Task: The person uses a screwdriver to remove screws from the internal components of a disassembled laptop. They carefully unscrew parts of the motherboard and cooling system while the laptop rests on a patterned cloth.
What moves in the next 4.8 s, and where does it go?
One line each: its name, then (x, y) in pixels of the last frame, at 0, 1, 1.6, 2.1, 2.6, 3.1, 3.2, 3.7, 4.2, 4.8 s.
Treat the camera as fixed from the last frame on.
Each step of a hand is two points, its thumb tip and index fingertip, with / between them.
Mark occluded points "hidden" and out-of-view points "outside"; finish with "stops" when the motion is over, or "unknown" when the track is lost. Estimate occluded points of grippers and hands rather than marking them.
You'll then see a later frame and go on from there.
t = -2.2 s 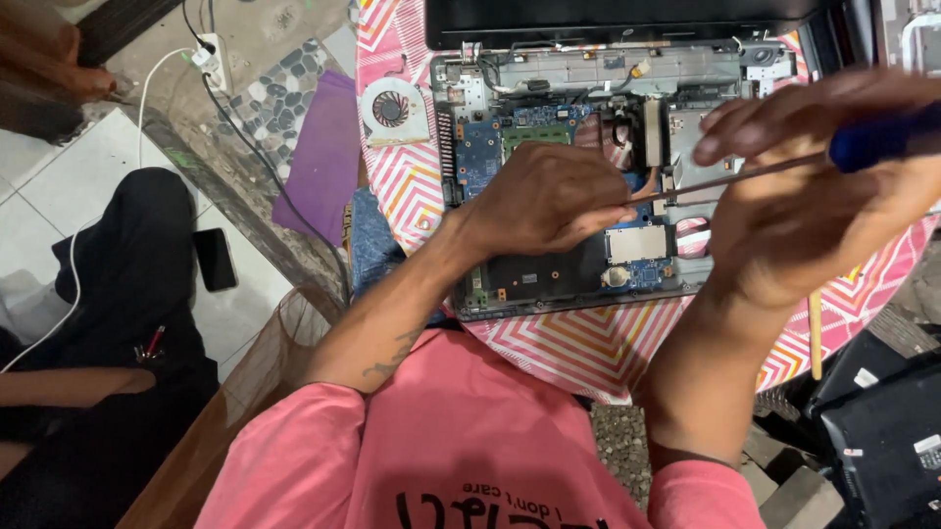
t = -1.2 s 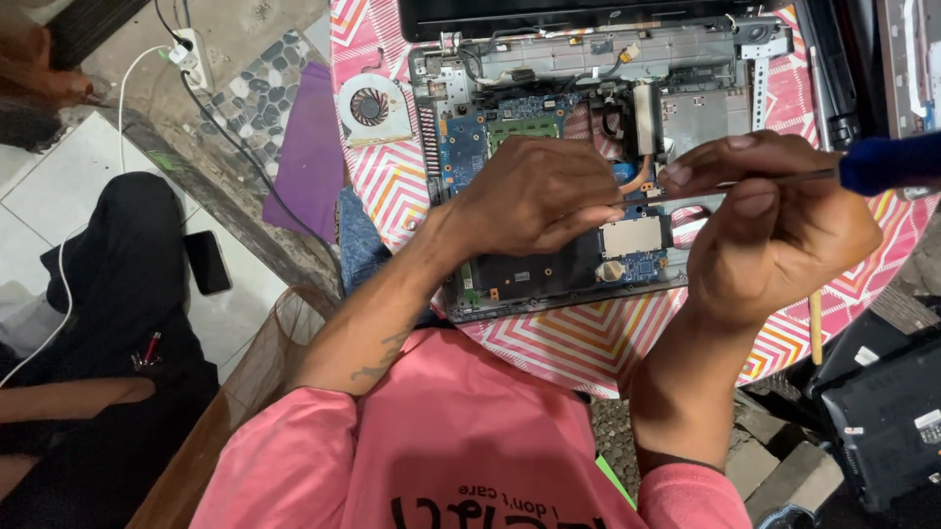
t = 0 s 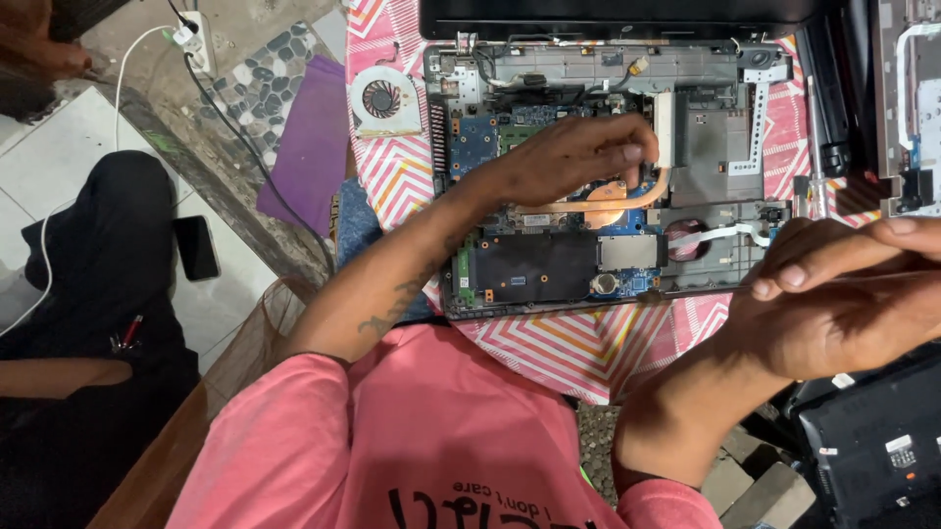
blue and white handled screwdriver: hidden (757, 108) (713, 134) (759, 138) (714, 181) (720, 67) (723, 85) (709, 106) (735, 100) (771, 98)
left hand: (643, 159)/(645, 173) (548, 190)/(562, 181) (539, 189)/(557, 182) (533, 190)/(549, 190) (545, 190)/(566, 178) (552, 172)/(534, 169) (556, 175)/(535, 170) (540, 189)/(555, 172) (567, 206)/(529, 173) (552, 189)/(513, 176)
right hand: (939, 287)/(882, 232) (810, 76)/(751, 48) (762, 82)/(796, 29) unknown

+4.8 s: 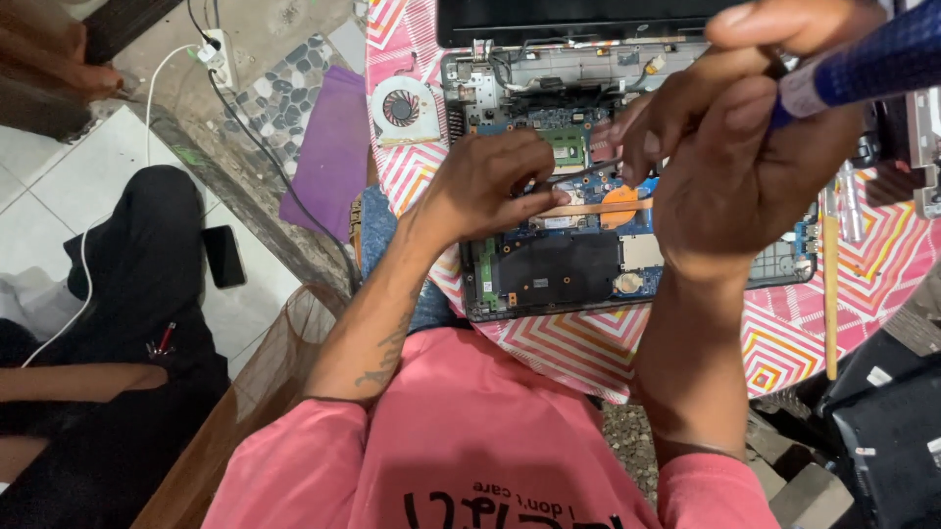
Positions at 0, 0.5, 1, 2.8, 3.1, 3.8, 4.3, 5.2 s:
blue and white handled screwdriver: (787, 100) (801, 131) (760, 142) (667, 401) (916, 272) (760, 163) (752, 162) (749, 154)
left hand: (568, 194)/(529, 182) (577, 226)/(553, 214) (574, 234)/(542, 221) (617, 328)/(589, 318) (624, 240)/(610, 257) (583, 217)/(598, 240) (576, 217)/(593, 243) (572, 216)/(593, 240)
right hand: (764, 94)/(748, 36) (901, 125)/(850, 55) (828, 117)/(827, 40) outside outside outside/(855, 73) (925, 126)/(856, 73) (887, 128)/(819, 84)

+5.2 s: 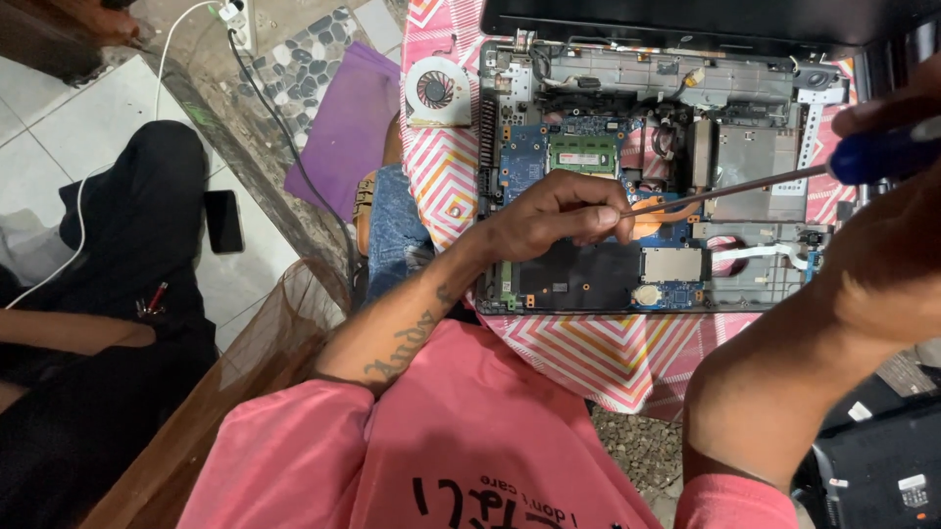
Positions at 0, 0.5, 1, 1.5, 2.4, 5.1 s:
blue and white handled screwdriver: (812, 172) (812, 166) (803, 144) (782, 162) (772, 284) (800, 226)
left hand: (613, 215)/(628, 242) (615, 206)/(635, 234) (611, 205)/(622, 242) (612, 204)/(619, 224) (618, 226)/(611, 249) (604, 245)/(609, 240)

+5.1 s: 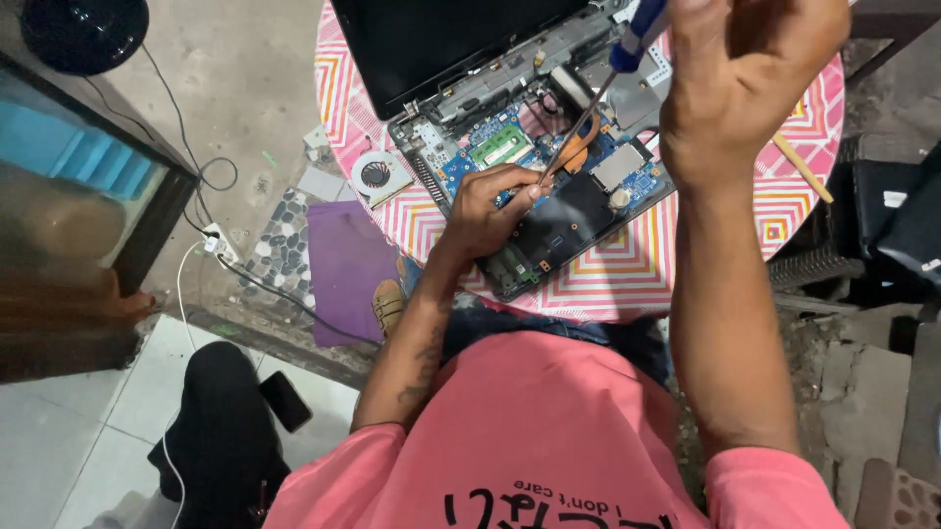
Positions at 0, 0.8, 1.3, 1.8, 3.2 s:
blue and white handled screwdriver: (612, 76) (594, 55) (593, 44) (584, 55) (561, 79)
left hand: (539, 188)/(545, 186) (539, 187)/(527, 193) (536, 189)/(520, 190) (547, 194)/(535, 185) (546, 195)/(512, 196)
right hand: outside (588, 79)/(595, 43) (566, 127)/(547, 121) (565, 134)/(542, 136) outside

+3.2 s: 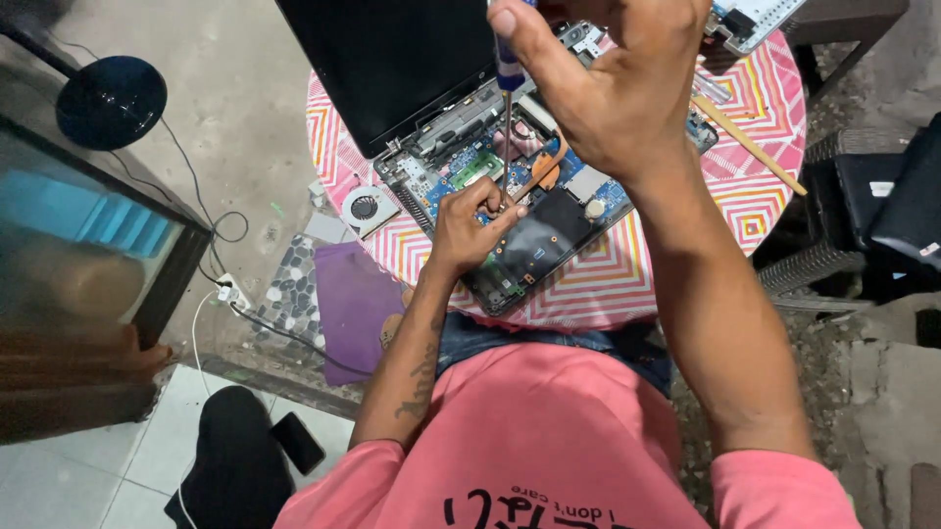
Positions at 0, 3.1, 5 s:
blue and white handled screwdriver: (509, 98) (528, 111) (475, 98)
left hand: (521, 208)/(489, 213) (510, 206)/(520, 204) (489, 185)/(503, 181)
right hand: outside/(541, 0) (565, 25)/(523, 6) unknown

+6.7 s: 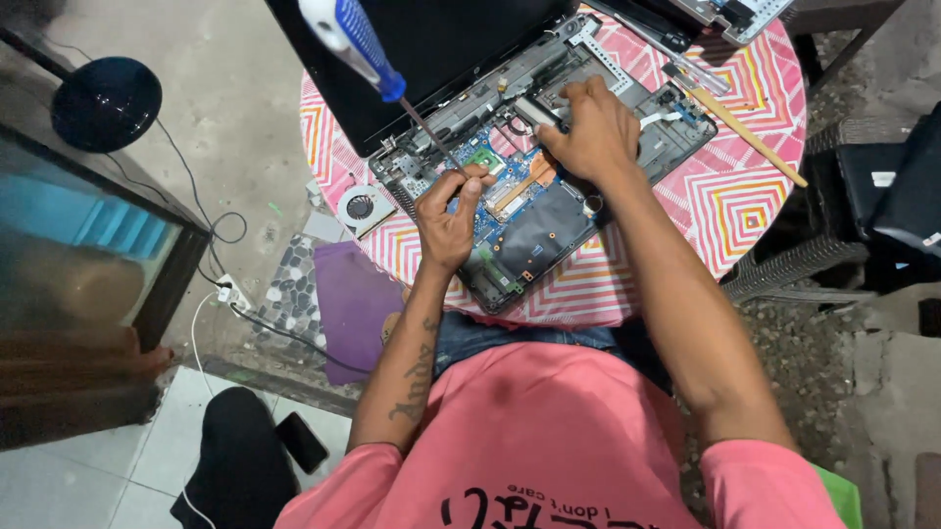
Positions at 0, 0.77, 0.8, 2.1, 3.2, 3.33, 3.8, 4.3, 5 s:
blue and white handled screwdriver: (406, 106) (289, 137) (283, 145) (412, 74) (421, 76) (416, 80) (425, 78) (450, 81) (439, 82)
copper heat pipe heatsink: (541, 169) (564, 164) (566, 162) (707, 218) stops
left hand: (475, 181)/(489, 174) (451, 181)/(463, 172) (451, 180)/(463, 171) (489, 178)/(501, 177) (493, 179)/(505, 179) stops
right hand: (537, 128)/(564, 96) (589, 113)/(605, 102) (597, 115)/(612, 106) (695, 318)/(679, 276) (656, 409)/(628, 384) (652, 407)/(624, 380) (665, 400)/(631, 382) (648, 421)/(622, 403) (633, 416)/(610, 398)

